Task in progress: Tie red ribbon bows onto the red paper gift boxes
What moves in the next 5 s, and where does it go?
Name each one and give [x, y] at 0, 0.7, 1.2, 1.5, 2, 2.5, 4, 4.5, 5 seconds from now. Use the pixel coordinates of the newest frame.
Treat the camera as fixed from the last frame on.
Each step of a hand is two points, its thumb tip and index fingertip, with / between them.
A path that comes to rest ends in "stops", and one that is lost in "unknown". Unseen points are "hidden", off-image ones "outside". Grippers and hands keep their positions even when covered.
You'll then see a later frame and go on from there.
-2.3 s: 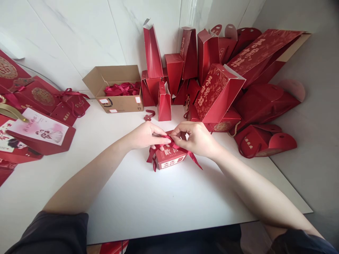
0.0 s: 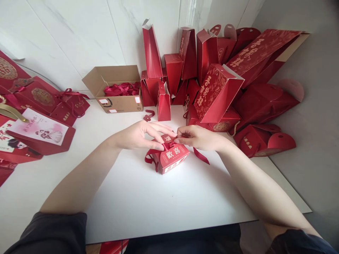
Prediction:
left hand: [164, 149]/[167, 150] [168, 145]/[168, 143] [168, 146]/[173, 140] [168, 148]/[172, 142] [171, 143]/[173, 140] [172, 144]/[172, 139] [170, 140]/[166, 139] stops
right hand: [177, 141]/[186, 143] [176, 141]/[185, 143] [178, 144]/[171, 146] [174, 145]/[166, 144] [173, 147]/[172, 137] [174, 143]/[176, 142] [171, 143]/[169, 140] stops

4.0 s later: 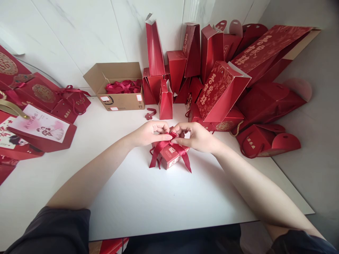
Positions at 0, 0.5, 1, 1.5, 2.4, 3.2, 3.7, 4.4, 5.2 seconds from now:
left hand: [173, 138]/[168, 138] [174, 138]/[168, 137] [171, 137]/[168, 138] [173, 145]/[170, 138] [171, 144]/[173, 142] [168, 135]/[173, 134] [166, 138]/[165, 132] [163, 144]/[166, 141] [161, 141]/[165, 143]
right hand: [174, 141]/[172, 139] [172, 142]/[171, 137] [174, 140]/[172, 139] [177, 142]/[174, 145] [178, 142]/[178, 143] [175, 135]/[174, 139] [172, 141]/[171, 142] [173, 142]/[171, 145] [173, 143]/[172, 146]

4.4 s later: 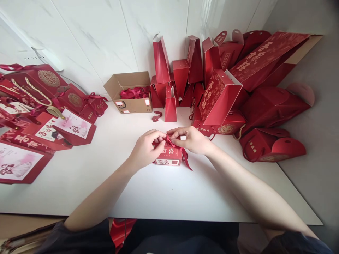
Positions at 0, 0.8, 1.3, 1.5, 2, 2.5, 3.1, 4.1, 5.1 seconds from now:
red satin ribbon: [168, 139] [168, 140] [168, 144] [169, 144] [170, 146] [170, 148] [169, 147] [171, 147] [168, 149]
left hand: [163, 142]/[167, 140] [162, 140]/[165, 142] [157, 145]/[158, 147] [155, 146]/[157, 148] [162, 144]/[163, 137] [165, 153]/[159, 153] [161, 149]/[166, 145] [169, 147]/[170, 146] [161, 147]/[162, 149]
right hand: [172, 141]/[171, 144] [172, 142]/[172, 145] [179, 143]/[179, 144] [181, 142]/[182, 144] [182, 138]/[177, 142] [180, 150]/[182, 150] [184, 161]/[181, 164] [176, 148]/[175, 147] [175, 146]/[176, 149]

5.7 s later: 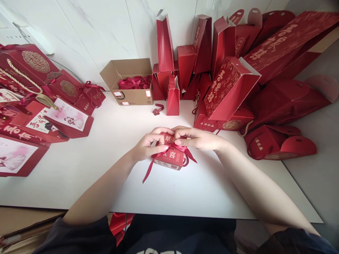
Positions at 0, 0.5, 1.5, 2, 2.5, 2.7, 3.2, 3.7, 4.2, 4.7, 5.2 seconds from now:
small red gift box with gold characters: [171, 152] [171, 152] [170, 151] [168, 151] [168, 149] [168, 148] [169, 148] [165, 142] [165, 141] [163, 144] [163, 144]
red satin ribbon: [172, 145] [172, 146] [171, 145] [171, 144] [172, 142] [172, 142] [161, 144] [163, 137] [164, 135] [166, 137] [166, 137]
left hand: [169, 148]/[159, 151] [168, 146]/[164, 153] [165, 144]/[159, 150] [165, 142]/[159, 149] [163, 140]/[156, 146] [163, 140]/[158, 145] [161, 134]/[168, 141] [161, 132]/[162, 138] [162, 136]/[153, 139] [164, 137]/[151, 138] [160, 131]/[155, 138]
right hand: [176, 142]/[183, 148] [179, 142]/[185, 147] [180, 143]/[181, 146] [181, 140]/[185, 147] [183, 138]/[188, 144] [184, 137]/[190, 144] [166, 156]/[166, 143] [158, 156]/[153, 158] [158, 163]/[147, 159] [165, 185]/[158, 193] [175, 140]/[184, 145]

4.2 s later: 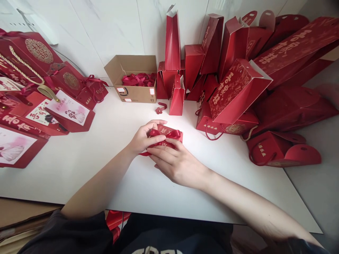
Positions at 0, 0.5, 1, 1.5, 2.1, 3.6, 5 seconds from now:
left hand: [165, 135]/[155, 138] [167, 137]/[153, 137] [163, 131]/[157, 137] [159, 129]/[162, 141] [161, 131]/[155, 139] [167, 138]/[159, 140] [164, 133]/[158, 142]
right hand: [160, 163]/[148, 158] [166, 186]/[159, 193] [179, 140]/[187, 146] [176, 148]/[188, 153] [179, 150]/[189, 150] [194, 149]/[202, 153] [180, 136]/[181, 146]

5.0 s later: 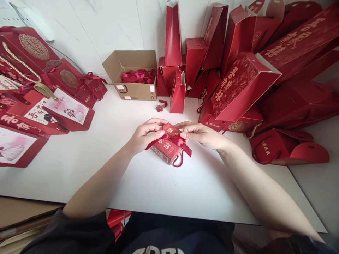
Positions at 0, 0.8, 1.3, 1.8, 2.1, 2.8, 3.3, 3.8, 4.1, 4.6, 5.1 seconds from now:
red satin ribbon: [171, 137] [170, 135] [170, 134] [166, 134] [165, 133] [169, 144] [169, 141] [168, 138] [170, 136] [170, 137] [172, 141]
left hand: [164, 132]/[158, 141] [161, 125]/[166, 124] [158, 127]/[153, 138] [155, 126]/[155, 134] [157, 126]/[149, 135] [162, 131]/[156, 140] [161, 129]/[154, 138] [158, 126]/[154, 135] [162, 128]/[159, 128] [159, 144]/[148, 146] [163, 140]/[165, 141]
right hand: [181, 135]/[182, 144] [183, 132]/[189, 142] [187, 128]/[194, 138] [184, 136]/[188, 143] [184, 138]/[189, 144] [187, 130]/[183, 133] [181, 141]/[185, 148] [183, 139]/[183, 145] [183, 133]/[184, 142] [182, 132]/[181, 133] [181, 132]/[179, 136]

